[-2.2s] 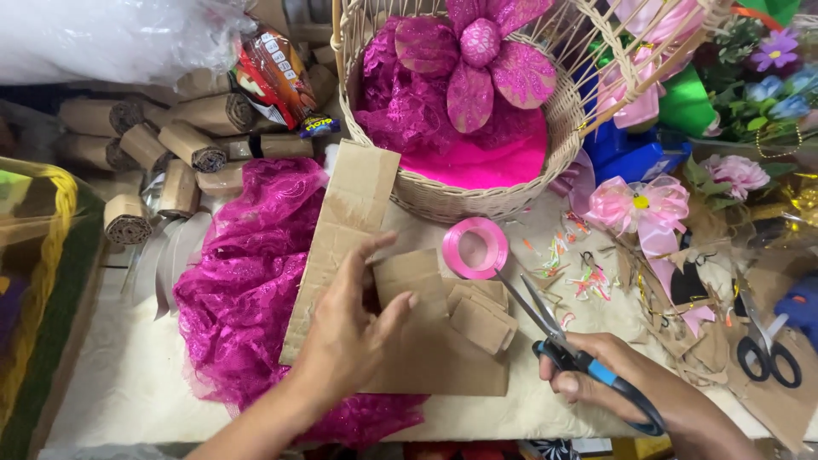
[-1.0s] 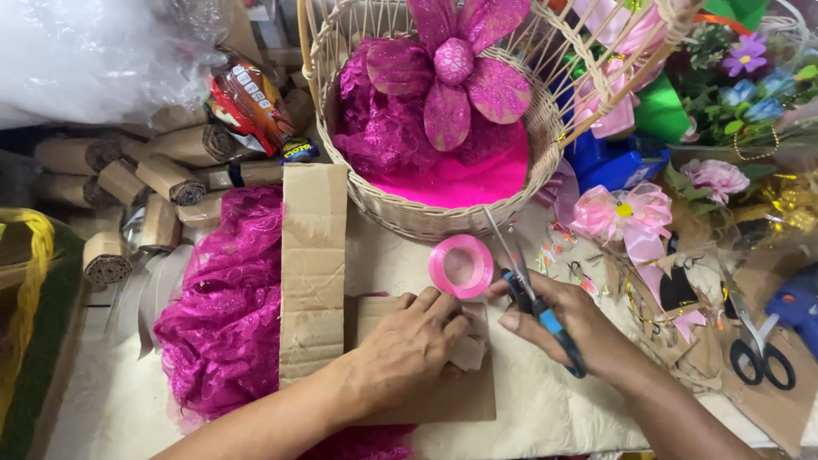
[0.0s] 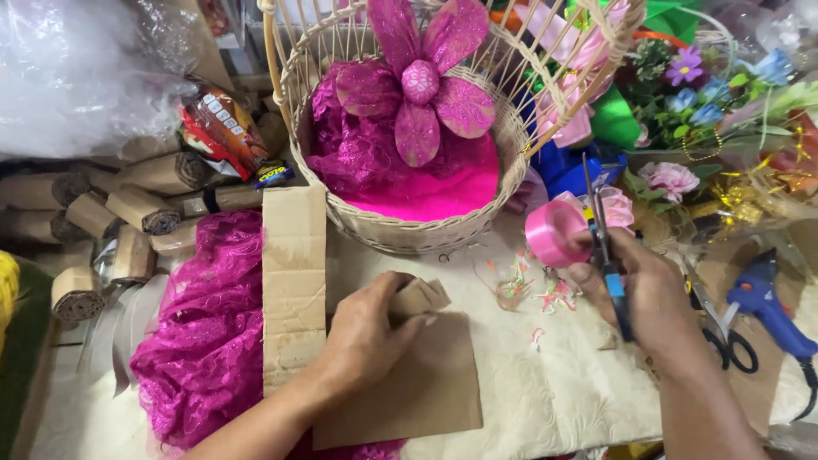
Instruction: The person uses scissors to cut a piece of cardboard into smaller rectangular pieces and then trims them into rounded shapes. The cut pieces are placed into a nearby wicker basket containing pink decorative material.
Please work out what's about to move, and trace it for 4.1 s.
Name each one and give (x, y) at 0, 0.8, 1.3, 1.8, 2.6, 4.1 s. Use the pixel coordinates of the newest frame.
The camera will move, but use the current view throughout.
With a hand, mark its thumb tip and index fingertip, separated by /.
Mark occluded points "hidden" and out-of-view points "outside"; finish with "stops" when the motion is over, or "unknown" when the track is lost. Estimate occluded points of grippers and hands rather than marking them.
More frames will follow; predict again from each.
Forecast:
blue and black scissors: (603, 253) (749, 128) (660, 106) (700, 159) (484, 290) (469, 344)
pink ribbon roll: (557, 233) (696, 117) (663, 103) (662, 114) stops
bunch of small cardboard rectangles: (417, 300) (397, 278) (407, 290) (401, 281) (384, 294) (384, 294)
small cardboard piece: hidden hidden hidden hidden (425, 281) (424, 322)
left hand: (428, 320)/(411, 290) (414, 298)/(399, 266) (422, 309)/(411, 263) (427, 293)/(410, 271) (427, 279)/(429, 274) (425, 326)/(424, 314)
right hand: (571, 270)/(576, 244) (699, 119)/(716, 125) (642, 134)/(663, 119) (683, 144)/(679, 140) (465, 318)/(466, 309) (454, 365)/(440, 363)

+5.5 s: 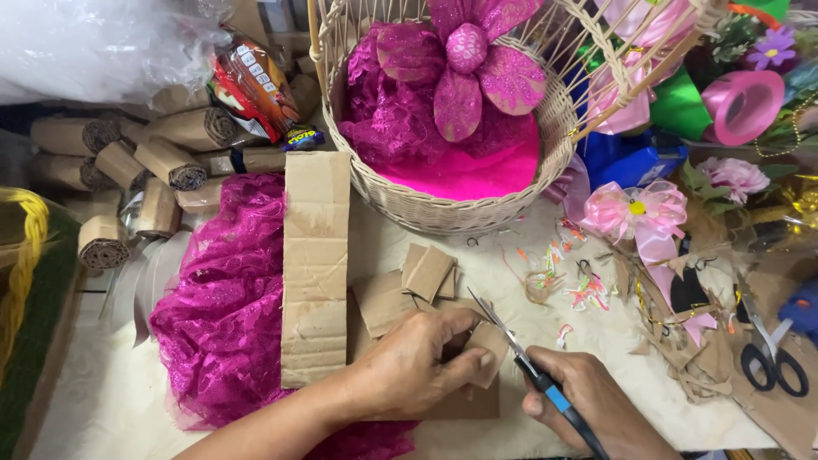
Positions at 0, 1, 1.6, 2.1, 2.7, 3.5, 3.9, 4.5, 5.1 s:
blue and black scissors: (530, 368) (552, 369) (554, 361) (557, 363) (563, 362) (578, 361) (566, 362) (547, 357) (545, 356)
small cardboard piece: (484, 353) (493, 345) (501, 343) (501, 332) (504, 322) (495, 313) (490, 312) (496, 318) (497, 319)
left hand: (480, 360)/(473, 374) (492, 346)/(478, 360) (499, 345)/(477, 360) (505, 348)/(496, 346) (504, 334)/(485, 329) (496, 314)/(486, 314) (495, 321)/(499, 307) (502, 326)/(498, 320) (501, 328)/(490, 335)
right hand: (524, 400)/(546, 396) (539, 392)/(582, 394) (549, 401)/(567, 395) (544, 386)/(585, 392) (550, 385)/(588, 388) (564, 382)/(581, 389) (549, 386)/(557, 386) (528, 384)/(547, 381) (527, 379)/(563, 388)

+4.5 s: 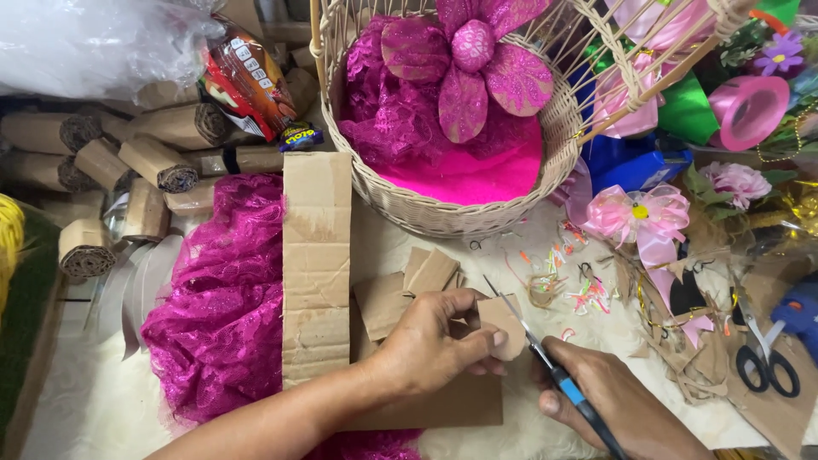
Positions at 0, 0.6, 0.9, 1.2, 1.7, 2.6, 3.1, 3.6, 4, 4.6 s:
small cardboard piece: (500, 327) (501, 328) (512, 338) (518, 352) (501, 339) (484, 315) (483, 312) (488, 330) (490, 327) (499, 343)
left hand: (505, 336)/(501, 329) (505, 338)/(493, 345) (516, 346)/(488, 353) (518, 356)/(492, 361) (509, 336)/(507, 336) (480, 319)/(482, 315) (480, 317)/(479, 315) (485, 332)/(462, 341) (486, 329)/(470, 337) (496, 349)/(495, 346)
right hand: (532, 395)/(549, 389) (527, 385)/(563, 394) (533, 388)/(562, 399) (540, 399)/(543, 404) (542, 389)/(551, 400) (538, 391)/(553, 380) (537, 385)/(579, 376) (531, 393)/(566, 385) (528, 383)/(579, 387) (538, 398)/(585, 400)

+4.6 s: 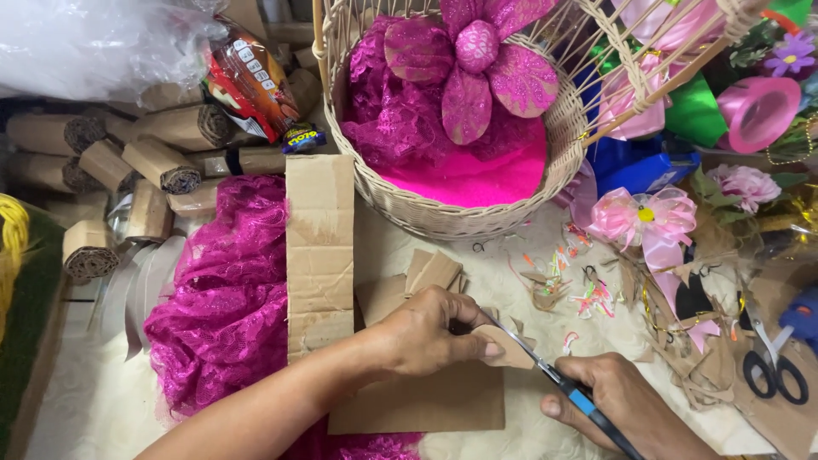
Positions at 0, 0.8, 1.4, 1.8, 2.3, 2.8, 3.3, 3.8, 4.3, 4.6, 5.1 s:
blue and black scissors: (552, 374) (584, 360) (609, 344) (627, 327) (588, 330) (588, 327) (611, 339) (561, 337) (555, 332) (559, 334) (553, 325)
bunch of small cardboard rectangles: (417, 280) (417, 280) (417, 280) (417, 280) (417, 280) (442, 271) (445, 267) (424, 219) stops
small cardboard piece: (501, 346) (490, 307) (468, 274) (460, 255) (486, 281) (495, 282) (495, 282) hidden hidden hidden hidden
small cardboard piece: hidden hidden hidden hidden hidden hidden (448, 273) (517, 284) (513, 276) (513, 275) (520, 278)
left hand: (498, 352)/(497, 350) (486, 320)/(489, 302) (460, 270)/(464, 268) (444, 261)/(458, 240) (469, 301)/(494, 259) (446, 301)/(423, 243) (454, 282)/(438, 272) (521, 284)/(516, 266) (515, 273)/(514, 266) (514, 270)/(514, 265) (523, 273)/(523, 266)
right hand: (540, 401)/(588, 404) (571, 388)/(571, 391) (589, 379)/(534, 347) (591, 342)/(552, 295) (552, 337)/(543, 293) (546, 332)/(542, 294) (561, 339)/(560, 298) (546, 357)/(530, 353) (544, 356)/(528, 344) (551, 357)/(527, 347) (537, 347)/(517, 337)

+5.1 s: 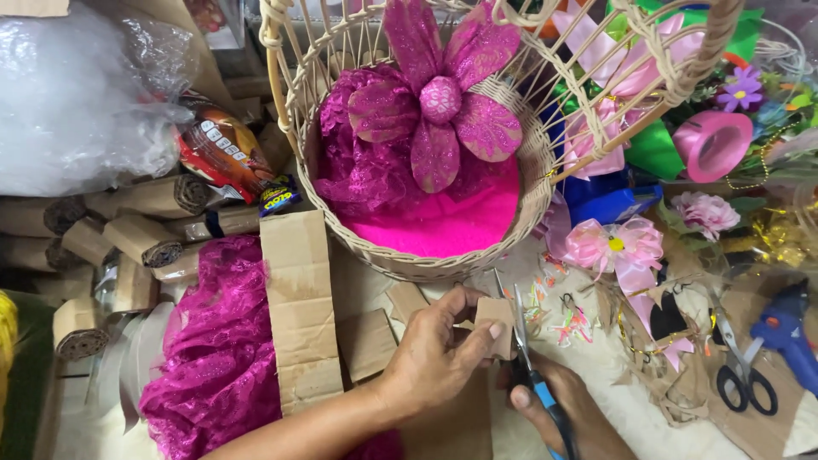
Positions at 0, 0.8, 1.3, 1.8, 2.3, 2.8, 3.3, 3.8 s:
blue and black scissors: (529, 365) (533, 366) (538, 362) (551, 356) (551, 354) (553, 360) (555, 361) (549, 373)
small cardboard piece: (493, 327) (502, 329) (504, 331) (525, 323) (519, 324) (506, 325) (497, 330) (485, 340)
left hand: (494, 323)/(496, 314) (504, 325)/(488, 327) (506, 332)/(486, 338) (522, 324)/(507, 330) (517, 325)/(496, 327) (496, 330)/(488, 341) (487, 334)/(473, 336) (477, 340)/(462, 344)
right hand: (514, 392)/(497, 374) (519, 381)/(498, 380) (532, 387)/(520, 397) (550, 380)/(533, 408) (552, 380)/(532, 389) (549, 387)/(552, 393) (543, 381)/(566, 390) (537, 403)/(553, 390)

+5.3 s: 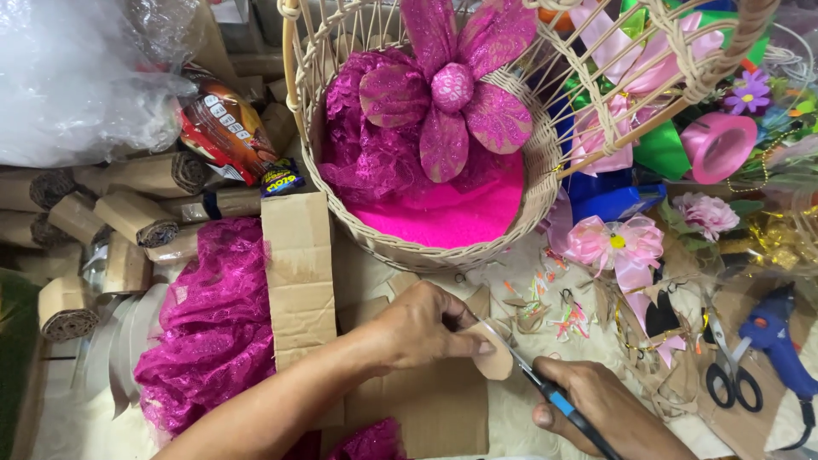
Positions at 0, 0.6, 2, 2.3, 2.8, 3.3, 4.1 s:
blue and black scissors: (539, 382) (543, 372) (525, 377) (530, 385) (536, 371) (523, 367) (528, 362)
small cardboard piece: (488, 350) (492, 334) (496, 356) (499, 373) (493, 344) (496, 322) (496, 312)
left hand: (489, 351)/(482, 346) (496, 341)/(492, 343) (503, 362)/(476, 371) (506, 370)/(494, 383) (499, 349)/(494, 352) (489, 343)/(507, 346) (494, 321)/(493, 313)
right hand: (530, 414)/(553, 403) (524, 391)/(558, 395) (515, 399)/(514, 412) (524, 406)/(501, 406) (538, 402)/(514, 401) (515, 394)/(496, 392) (521, 384)/(503, 383)

